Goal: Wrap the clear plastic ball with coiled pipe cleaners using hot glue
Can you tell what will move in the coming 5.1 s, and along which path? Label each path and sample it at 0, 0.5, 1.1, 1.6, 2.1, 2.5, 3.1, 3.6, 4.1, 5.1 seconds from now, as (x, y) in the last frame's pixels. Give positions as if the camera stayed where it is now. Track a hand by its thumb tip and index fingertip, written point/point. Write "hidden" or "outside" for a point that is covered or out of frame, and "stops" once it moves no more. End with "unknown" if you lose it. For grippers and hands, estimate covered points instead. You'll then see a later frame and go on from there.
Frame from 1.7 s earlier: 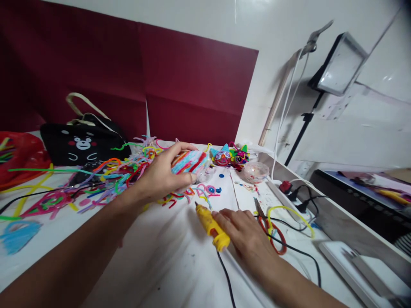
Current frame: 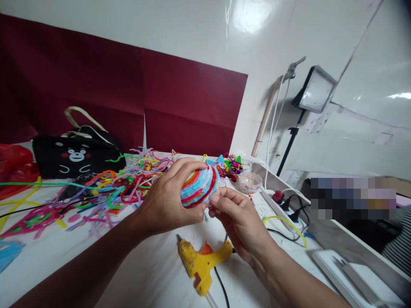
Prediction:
clear plastic half-ball wrapped in striped pipe cleaners: (200, 186) (201, 187) (200, 187) (202, 189) (203, 190) (203, 191) (179, 208) (155, 211) (155, 209) (159, 204)
light blue pipe cleaner: hidden hidden hidden hidden hidden hidden (223, 203) (230, 212) (230, 207) (228, 194)
left hand: (196, 201)/(206, 168) (199, 202)/(208, 171) (200, 202)/(207, 171) (199, 205)/(210, 174) (203, 207)/(207, 174) (210, 213)/(212, 176) (177, 215)/(184, 183) (144, 195)/(161, 198) (140, 193)/(159, 196) (137, 182)/(162, 184)
right hand: (210, 197)/(213, 201) (212, 201)/(216, 202) (214, 201)/(216, 205) (214, 202)/(220, 207) (226, 182)/(222, 186) (225, 186)/(224, 187) (220, 190)/(218, 192) (214, 195)/(220, 198) (205, 214)/(207, 212) (223, 191)/(226, 186)

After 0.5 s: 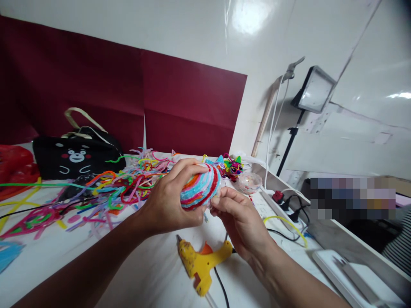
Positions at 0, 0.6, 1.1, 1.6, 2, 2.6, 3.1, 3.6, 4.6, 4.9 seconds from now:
clear plastic half-ball wrapped in striped pipe cleaners: (200, 187) (200, 187) (202, 189) (203, 190) (203, 191) (178, 208) (154, 211) (155, 210) (159, 204) (177, 184)
light blue pipe cleaner: hidden hidden hidden hidden hidden (222, 202) (230, 212) (229, 207) (227, 194) (234, 202)
left hand: (199, 202)/(208, 171) (199, 202)/(207, 171) (198, 205)/(209, 174) (202, 207)/(207, 174) (209, 212)/(212, 176) (177, 215)/(184, 183) (144, 195)/(161, 198) (140, 193)/(158, 197) (136, 182)/(161, 184) (143, 161)/(177, 159)
right hand: (211, 201)/(216, 202) (214, 201)/(216, 205) (213, 202)/(219, 207) (225, 182)/(221, 186) (224, 186)/(223, 187) (219, 190)/(218, 192) (213, 195)/(220, 198) (205, 214)/(207, 212) (223, 191)/(225, 186) (226, 190)/(228, 188)

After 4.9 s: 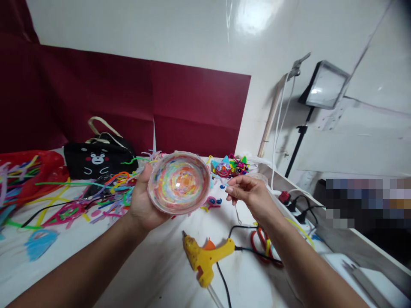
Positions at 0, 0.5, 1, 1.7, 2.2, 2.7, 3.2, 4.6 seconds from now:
clear plastic half-ball wrapped in striped pipe cleaners: (179, 183) (182, 182) (180, 179) (191, 194) (209, 224) (205, 210) (200, 200) (201, 193)
light blue pipe cleaner: (233, 200) (232, 201) (232, 202) (232, 203) (222, 190) (246, 186) (231, 200) (220, 224)
left hand: (150, 162)/(180, 160) (154, 167)/(181, 161) (158, 161)/(180, 160) (169, 186)/(193, 178) (206, 267)/(229, 202) (209, 237)/(217, 190) (207, 227)/(209, 178) (207, 210)/(208, 176)
right hand: (225, 189)/(229, 187) (222, 200)/(224, 196) (230, 203)/(226, 197) (223, 204)/(219, 199) (220, 196)/(218, 203) (243, 174)/(239, 178) (231, 194)/(230, 203) (211, 198)/(214, 208)

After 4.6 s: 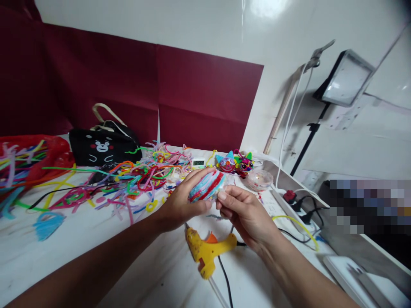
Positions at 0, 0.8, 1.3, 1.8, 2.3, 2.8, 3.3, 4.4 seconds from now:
clear plastic half-ball wrapped in striped pipe cleaners: (207, 187) (207, 191) (204, 193) (201, 194) (201, 183) (205, 189) (206, 191) (206, 193)
light blue pipe cleaner: (226, 219) (218, 209) (214, 207) (223, 207) (232, 207) (229, 216) (229, 214) (234, 212)
left hand: (212, 204)/(214, 170) (212, 204)/(213, 177) (208, 206)/(206, 178) (205, 207)/(204, 181) (205, 197)/(205, 169) (206, 204)/(211, 175) (207, 207)/(212, 178) (210, 208)/(213, 182)
right hand: (218, 193)/(220, 203) (216, 196)/(218, 205) (212, 200)/(214, 210) (209, 200)/(210, 213) (224, 195)/(220, 191) (227, 198)/(220, 198) (224, 204)/(222, 202) (226, 206)/(220, 210)

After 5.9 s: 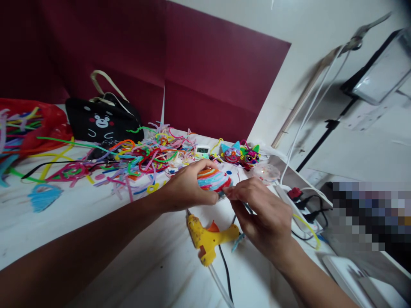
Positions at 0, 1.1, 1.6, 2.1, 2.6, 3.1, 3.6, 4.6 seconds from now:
light blue pipe cleaner: (245, 218) (248, 195) (244, 194) (242, 192) (242, 195) (244, 195) (246, 195) (241, 214)
left hand: (215, 196)/(218, 173) (210, 194)/(218, 165) (211, 196)/(218, 166) (214, 195)/(217, 166) (220, 195)/(217, 166) (210, 194)/(219, 167) (210, 196)/(220, 166) (219, 189)/(221, 168)
right hand: (237, 200)/(225, 205) (232, 193)/(232, 197) (231, 192)/(232, 194) (228, 192)/(233, 195) (227, 192)/(234, 199) (227, 192)/(229, 197) (231, 194)/(232, 196) (228, 193)/(239, 184)

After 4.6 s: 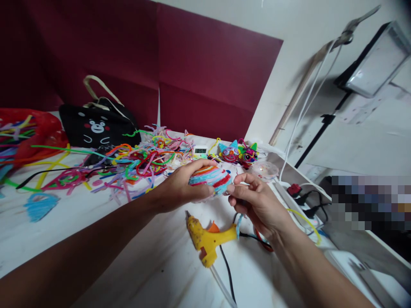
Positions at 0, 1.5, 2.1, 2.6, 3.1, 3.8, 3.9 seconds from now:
clear plastic half-ball wrapped in striped pipe cleaners: (211, 180) (197, 190) (182, 191) (178, 188) (181, 192) stops
yellow hot glue gun: (208, 240) (208, 240) (206, 241) (219, 233) (231, 231) stops
light blue pipe cleaner: (240, 214) (251, 199) (217, 214) (217, 214) hidden hidden hidden
left hand: (217, 190)/(218, 168) (203, 201)/(205, 169) (187, 212)/(188, 174) (184, 206)/(183, 172) (189, 210)/(186, 177) stops
right hand: (226, 193)/(236, 183) (237, 175)/(237, 179) (232, 242)/(215, 230) (230, 238)/(220, 220) (234, 243)/(226, 222) (235, 241)/(229, 230) (234, 241)/(229, 231)

